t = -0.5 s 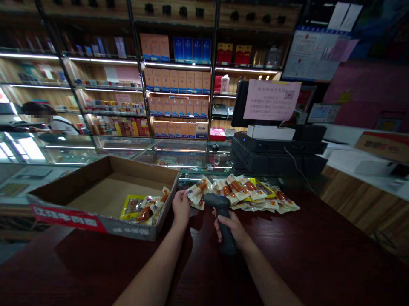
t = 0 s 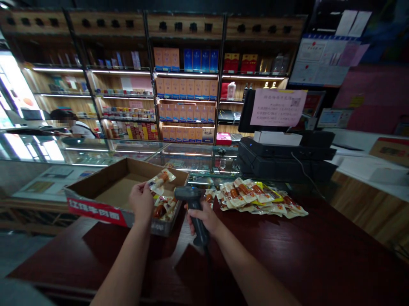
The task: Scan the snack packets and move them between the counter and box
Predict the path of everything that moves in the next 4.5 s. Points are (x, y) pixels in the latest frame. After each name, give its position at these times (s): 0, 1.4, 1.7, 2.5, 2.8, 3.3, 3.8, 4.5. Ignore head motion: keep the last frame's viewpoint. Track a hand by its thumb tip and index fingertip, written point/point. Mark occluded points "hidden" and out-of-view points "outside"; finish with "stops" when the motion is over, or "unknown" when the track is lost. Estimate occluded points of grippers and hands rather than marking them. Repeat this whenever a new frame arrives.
dark gray barcode scanner: (196, 212) (236, 211) (235, 212) (225, 221) (225, 220) (224, 218) (221, 219) (228, 219)
clear and white snack packet: (162, 178) (140, 196) stops
clear and white snack packet: (209, 198) (203, 222) (203, 211) (206, 197) (207, 199) (211, 208) (210, 213) (209, 195)
left hand: (149, 183)/(149, 183) (196, 212)/(192, 209) (197, 218)/(193, 210) (202, 201)/(199, 200) (202, 200)/(200, 202) (209, 205)/(207, 207) (213, 207)/(210, 209) (199, 199)/(199, 200)
right hand: (188, 210)/(187, 208) (232, 208)/(230, 208) (231, 208)/(228, 207) (220, 217)/(217, 215) (220, 216)/(217, 215) (219, 214)/(216, 211) (217, 216)/(215, 212) (223, 216)/(220, 214)

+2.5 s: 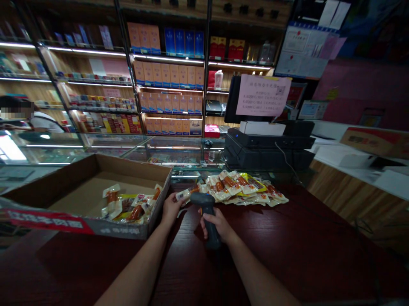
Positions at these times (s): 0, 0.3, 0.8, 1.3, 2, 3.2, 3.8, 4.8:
dark gray barcode scanner: (208, 217) (208, 217) (207, 214) (204, 215) (211, 215) (209, 217) (180, 214) (234, 206)
clear and white snack packet: (189, 193) (190, 195) (193, 205) (193, 209) (193, 190) (193, 190) (131, 184) (106, 197)
clear and white snack packet: hidden hidden hidden hidden hidden hidden (207, 192) (216, 185)
left hand: (186, 198)/(183, 196) (185, 196)/(184, 198) (192, 201)/(190, 204) (197, 203)/(194, 205) (182, 195)/(182, 197) (184, 194)/(185, 196) (123, 186)/(126, 185) (219, 192)/(219, 197)
right hand: (202, 213)/(200, 212) (203, 213)/(200, 211) (202, 211)/(200, 207) (200, 212)/(198, 208) (206, 213)/(203, 211) (203, 216)/(200, 212) (170, 215)/(171, 208) (234, 202)/(227, 202)

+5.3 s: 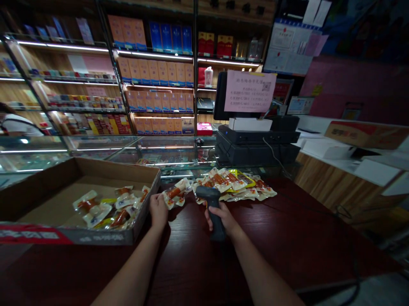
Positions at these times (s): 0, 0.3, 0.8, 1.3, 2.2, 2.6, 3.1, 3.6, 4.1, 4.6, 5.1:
dark gray barcode scanner: (213, 210) (213, 210) (212, 212) (212, 213) (162, 216) (192, 207) (209, 207) stops
clear and white snack packet: (176, 192) (177, 192) (179, 192) (179, 191) (133, 204) (107, 211) stops
clear and white snack packet: hidden hidden hidden hidden (163, 200) (163, 200) (181, 191) (175, 188) (177, 190) stops
left hand: (161, 195)/(162, 196) (163, 193)/(164, 195) (165, 193)/(165, 195) (164, 194)/(165, 196) (82, 200)/(80, 190) (132, 191)/(133, 182) (182, 196)/(173, 189) (175, 191)/(172, 187) stops
right hand: (209, 207)/(206, 206) (207, 209)/(206, 206) (206, 210)/(206, 207) (205, 210)/(205, 207) (152, 216)/(154, 211) (185, 204)/(186, 202) (204, 204)/(204, 203) stops

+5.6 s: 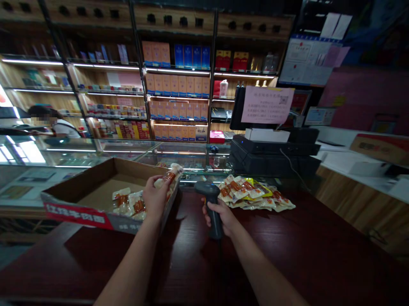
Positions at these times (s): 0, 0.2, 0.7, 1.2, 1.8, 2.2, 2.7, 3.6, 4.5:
dark gray barcode scanner: (212, 206) (198, 209) (201, 213) (238, 208) (231, 213) (233, 211) (232, 212) (223, 208) (193, 210)
clear and white snack packet: (169, 178) (151, 183) (153, 190) (154, 196) (154, 196) (154, 196) (154, 196) (154, 196) hidden
clear and white snack packet: hidden hidden (216, 194) (220, 193) (196, 190) (202, 193) (201, 194) (198, 186) (153, 193)
left hand: (169, 180)/(163, 178) (151, 183)/(145, 182) (169, 188)/(166, 186) (219, 200)/(219, 208) (189, 195)/(189, 198) (192, 194)/(192, 197) (191, 195)/(191, 197) (187, 189)/(188, 192) (146, 186)/(141, 178)
right hand: (207, 202)/(203, 200) (190, 204)/(189, 202) (194, 209)/(193, 206) (235, 204)/(232, 203) (227, 210)/(224, 208) (226, 208)/(226, 207) (225, 209)/(227, 208) (217, 205)/(217, 206) (186, 209)/(186, 206)

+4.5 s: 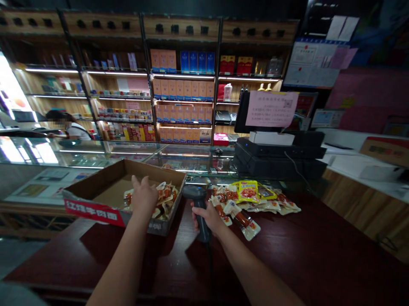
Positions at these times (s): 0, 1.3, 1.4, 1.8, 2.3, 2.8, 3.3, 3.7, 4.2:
dark gray barcode scanner: (199, 210) (235, 216) (236, 215) (236, 215) (237, 216) (221, 208) (191, 210) (217, 209) (240, 216)
clear and white snack packet: (220, 212) (201, 198) (200, 199) (200, 199) (204, 200) (187, 184) (160, 192) hidden hidden
clear and white snack packet: (243, 220) (243, 220) (243, 220) (243, 220) (243, 220) (243, 220) (243, 220) (243, 220) (232, 209)
left hand: (155, 185)/(151, 178) (201, 201)/(196, 199) (200, 200)/(196, 199) (200, 201)/(196, 199) (201, 202)/(197, 201) (185, 186)/(182, 185) (154, 188)/(146, 181) (192, 194)/(192, 192) (230, 210)/(230, 206)
right hand: (193, 208)/(192, 206) (230, 213)/(229, 211) (231, 213)/(230, 211) (230, 213)/(230, 212) (230, 213)/(229, 211) (215, 205)/(213, 204) (185, 208)/(184, 206) (211, 206)/(209, 204) (237, 214)/(234, 213)

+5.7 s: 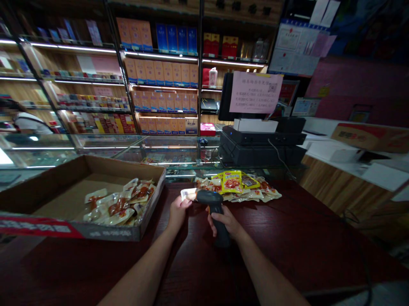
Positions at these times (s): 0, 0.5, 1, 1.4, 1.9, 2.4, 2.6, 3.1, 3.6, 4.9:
dark gray barcode scanner: (216, 214) (201, 212) (173, 212) (201, 205) (216, 207) (213, 212) (212, 212) (213, 211) (209, 209) (223, 207)
clear and white snack packet: (194, 195) (160, 177) (118, 190) hidden hidden hidden hidden hidden hidden hidden
clear and white snack packet: hidden hidden (197, 197) (198, 192) (200, 189) (193, 187) (192, 187) (191, 188) (187, 183) hidden
left hand: (190, 199)/(190, 197) (157, 186)/(155, 183) unknown
right hand: (211, 214)/(208, 211) (196, 212)/(193, 207) (165, 215)/(165, 210) (194, 204)/(193, 200) (210, 205)/(211, 203) (207, 210)/(206, 207) (207, 211)/(206, 208) (207, 210)/(206, 207) (203, 207)/(199, 203) (218, 204)/(215, 205)

